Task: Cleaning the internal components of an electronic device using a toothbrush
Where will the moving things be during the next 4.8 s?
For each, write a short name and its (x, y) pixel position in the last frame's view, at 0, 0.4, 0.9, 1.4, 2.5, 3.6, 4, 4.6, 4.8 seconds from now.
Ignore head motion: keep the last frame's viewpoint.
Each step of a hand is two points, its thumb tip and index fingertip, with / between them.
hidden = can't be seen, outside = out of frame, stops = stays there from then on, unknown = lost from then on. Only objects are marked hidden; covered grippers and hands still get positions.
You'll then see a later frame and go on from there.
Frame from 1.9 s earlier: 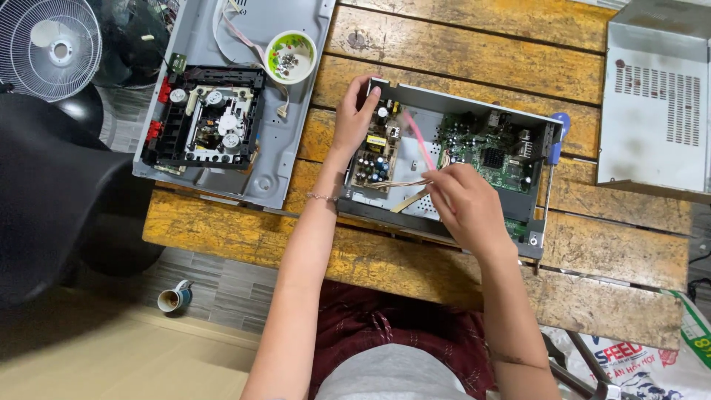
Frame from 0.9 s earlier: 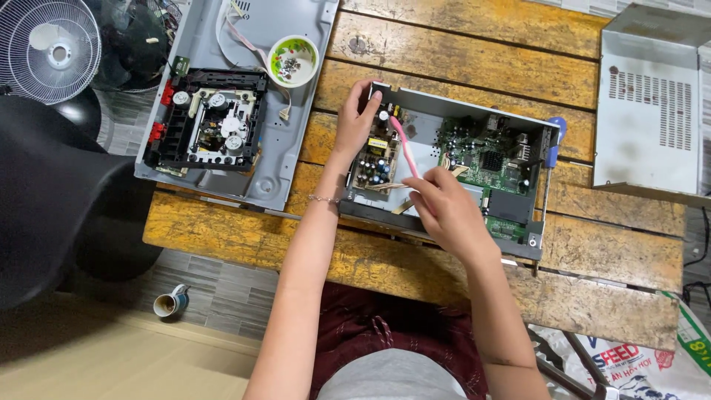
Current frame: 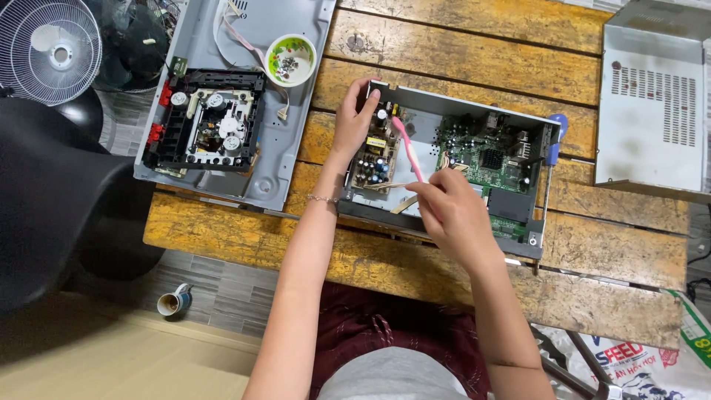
pink toothbrush: (416, 166) (415, 164) (428, 163) (431, 165) (441, 162) (432, 147) (370, 144) (368, 172) (369, 171)
left hand: (377, 89)/(380, 77) (377, 90)/(378, 78) (377, 90)/(378, 78) (376, 90)/(378, 78) (376, 90)/(378, 78) (376, 84)/(379, 77) (343, 87)/(379, 77) stops
right hand: (420, 197)/(412, 191) (418, 193)/(412, 190) (430, 191)/(420, 187) (427, 184)/(424, 183) (437, 175)/(429, 172) (430, 171)/(434, 165) (366, 168)/(369, 159) (358, 195)/(367, 196) (361, 191)/(373, 195)

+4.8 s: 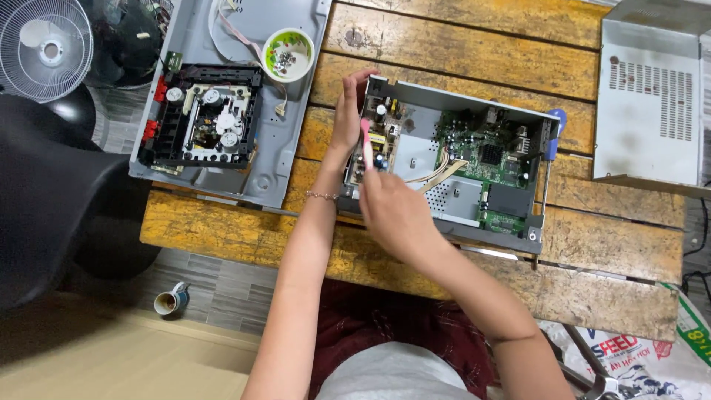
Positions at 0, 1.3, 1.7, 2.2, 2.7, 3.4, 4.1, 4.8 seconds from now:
pink toothbrush: (369, 167) (380, 194) (384, 195) (403, 208) (401, 204) (422, 199) (445, 201) (446, 205)
left hand: (346, 84)/(378, 73) (354, 80)/(377, 71) (354, 81)/(377, 71) (356, 80)/(377, 71) stops
right hand: (361, 186)/(373, 190) (378, 220)/(392, 222) (390, 219)/(404, 223) (414, 230)/(414, 222) (407, 222)/(403, 217) (425, 198)/(431, 215) (459, 201)/(454, 208) (461, 212)/(458, 210)

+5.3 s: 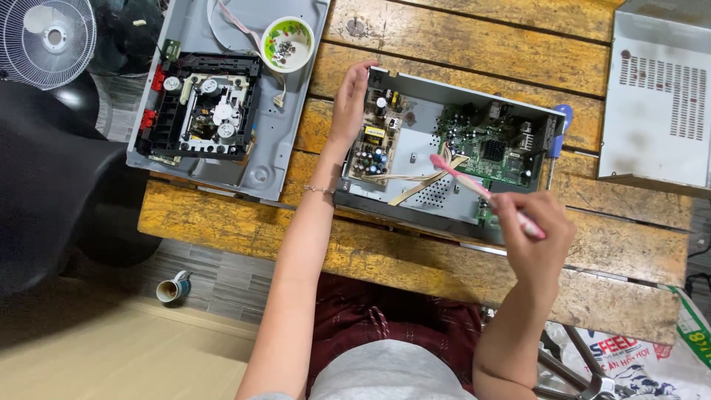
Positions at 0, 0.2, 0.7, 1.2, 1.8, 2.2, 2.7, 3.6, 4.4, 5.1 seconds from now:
pink toothbrush: (485, 194) (442, 212) (467, 205) (517, 187) (478, 215) (476, 216) (468, 237) (491, 213) (469, 227) (460, 234)
right hand: (497, 197)/(494, 200) (453, 222)/(450, 222) (485, 210)/(480, 209) (537, 205)/(527, 204) (494, 239)/(482, 243) (493, 242)/(482, 248) (486, 258)/(476, 266) (490, 229)/(490, 242) (478, 246)/(474, 250) (477, 246)/(465, 253)

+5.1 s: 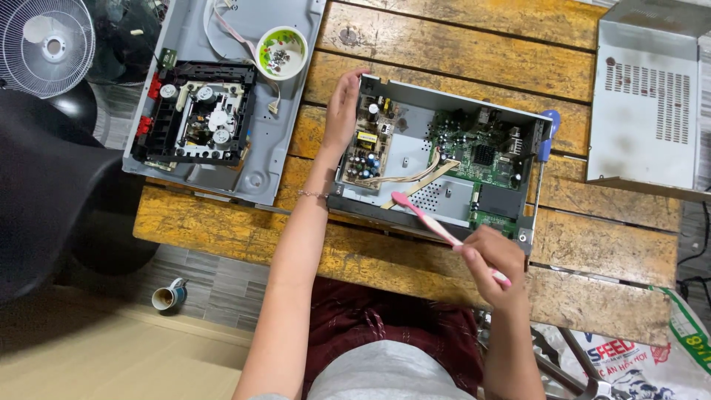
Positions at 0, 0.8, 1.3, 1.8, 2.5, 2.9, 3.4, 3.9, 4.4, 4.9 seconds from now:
pink toothbrush: (449, 237) (455, 241) (465, 232) (481, 217) (485, 214) (469, 221) (482, 215) (491, 216) (460, 228) (484, 214)
right hand: (465, 249)/(454, 255) (476, 249)/(464, 260) (490, 246)/(478, 255) (488, 231)/(484, 230) (489, 228)/(488, 229) (475, 234)/(472, 236) (481, 225)/(476, 224) (496, 226)/(492, 227) (465, 240)/(466, 247) (484, 227)/(483, 231)

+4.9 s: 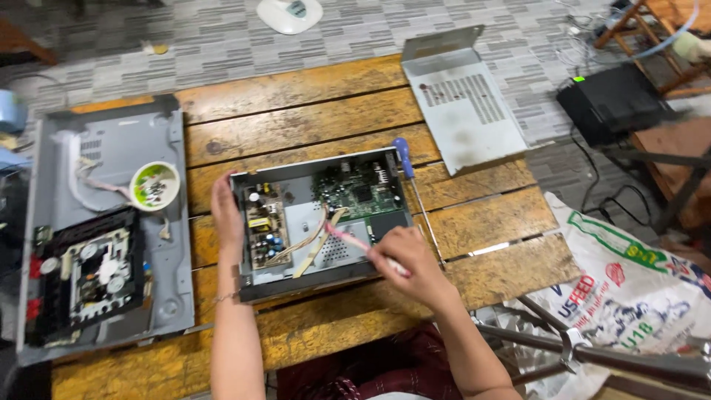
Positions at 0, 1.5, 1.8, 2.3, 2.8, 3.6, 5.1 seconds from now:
pink toothbrush: (368, 249) (376, 237) (380, 235) (373, 266) (377, 249) (358, 273) (380, 245)
right hand: (372, 260)/(375, 263) (386, 248)/(382, 244) (387, 247)/(386, 243) (379, 270)/(385, 274) (389, 255)/(383, 256) (372, 279)/(369, 284) (389, 248)/(384, 252)

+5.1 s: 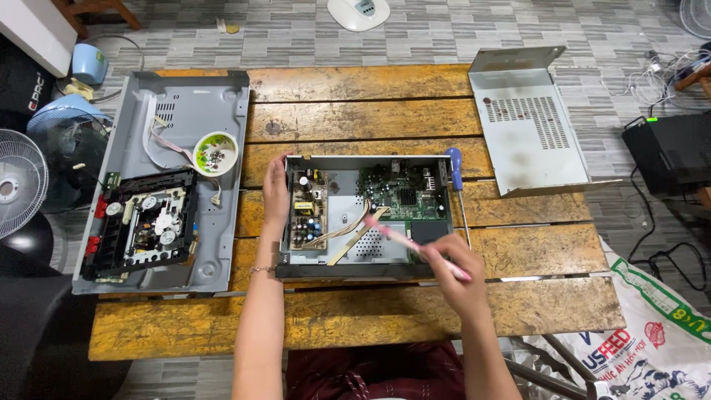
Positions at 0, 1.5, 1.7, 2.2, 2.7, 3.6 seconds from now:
pink toothbrush: (418, 248) (394, 253) (397, 257) (385, 262) (421, 243) (497, 229)
right hand: (426, 252)/(421, 255) (412, 253)/(407, 257) (414, 259)/(409, 261) (402, 270)/(401, 269) (436, 248)/(432, 249) (518, 246)/(511, 250)

